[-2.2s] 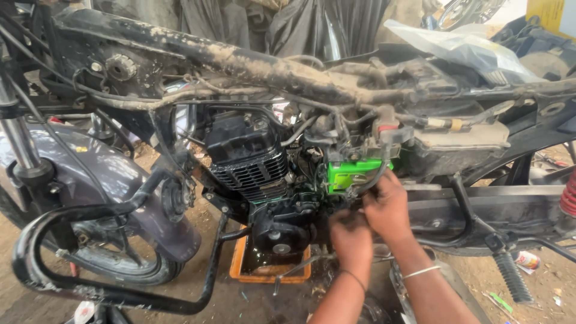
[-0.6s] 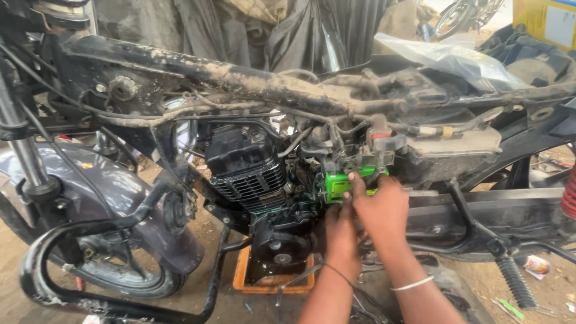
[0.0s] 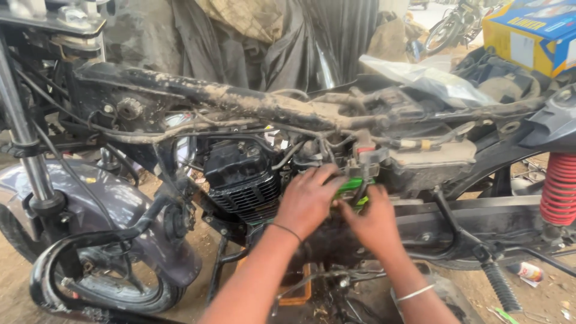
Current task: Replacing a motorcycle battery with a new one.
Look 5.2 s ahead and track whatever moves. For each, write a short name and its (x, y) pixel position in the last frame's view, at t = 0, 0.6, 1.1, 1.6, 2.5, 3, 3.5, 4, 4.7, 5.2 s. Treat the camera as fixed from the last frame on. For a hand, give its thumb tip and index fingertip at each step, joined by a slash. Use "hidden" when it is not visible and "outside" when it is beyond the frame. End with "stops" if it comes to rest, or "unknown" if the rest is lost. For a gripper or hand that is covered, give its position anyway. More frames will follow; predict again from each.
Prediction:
green motorcycle battery: (349, 190) (352, 182) (346, 185) (348, 185) (345, 185) (336, 191) (340, 189) (350, 183) (358, 185) (339, 191)
left hand: (332, 197)/(343, 177) (341, 176)/(334, 169) (339, 176)/(330, 168) (341, 174)/(333, 172) (337, 168)/(327, 165) (333, 184)/(334, 175) (330, 181)/(336, 171) (346, 181)/(339, 175) (339, 179)/(339, 164) (333, 179)/(335, 165)
right hand: (340, 204)/(355, 193) (341, 202)/(352, 186) (344, 203)/(357, 193) (342, 201)/(352, 193) (343, 191)/(351, 191) (341, 184)/(357, 191) (344, 184)/(358, 189) (344, 189)/(357, 188) (355, 191)/(374, 174) (346, 195)/(344, 176)

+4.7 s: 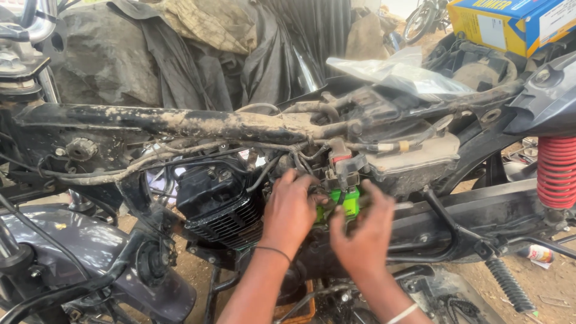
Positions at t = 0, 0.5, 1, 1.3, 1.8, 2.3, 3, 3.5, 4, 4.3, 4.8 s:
green motorcycle battery: (337, 204) (318, 213) (313, 216) (315, 220) (319, 217) (328, 207) hidden hidden hidden hidden hidden
left hand: (317, 200)/(315, 182) (311, 200)/(311, 185) (311, 196)/(316, 187) (311, 193)/(316, 188) (311, 192)/(317, 189) (311, 192)/(315, 188) (310, 193)/(315, 189) (309, 192)/(313, 188) stops
right hand: (335, 211)/(353, 191) (326, 217)/(320, 197) (321, 206)/(323, 197) (319, 209)/(321, 193) (317, 201)/(325, 203) (325, 209)/(316, 193) (325, 210)/(323, 195) (321, 205)/(324, 202) (318, 203)/(325, 204) (315, 205)/(318, 197) (313, 206)/(317, 199)

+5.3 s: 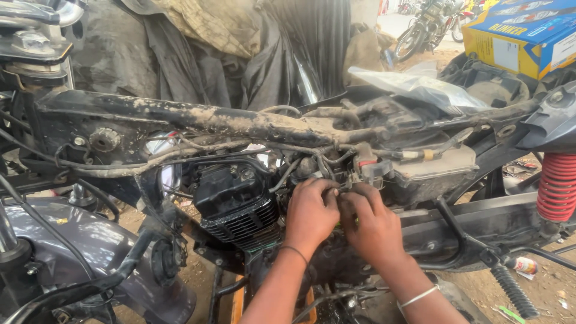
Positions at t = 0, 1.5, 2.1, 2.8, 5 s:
left hand: (333, 190)/(336, 188) (333, 200)/(339, 191) (313, 275)/(316, 261) outside/(338, 306) unknown
right hand: (343, 205)/(349, 199) (345, 203)/(352, 203) (346, 209)/(357, 211) outside/(344, 295) unknown

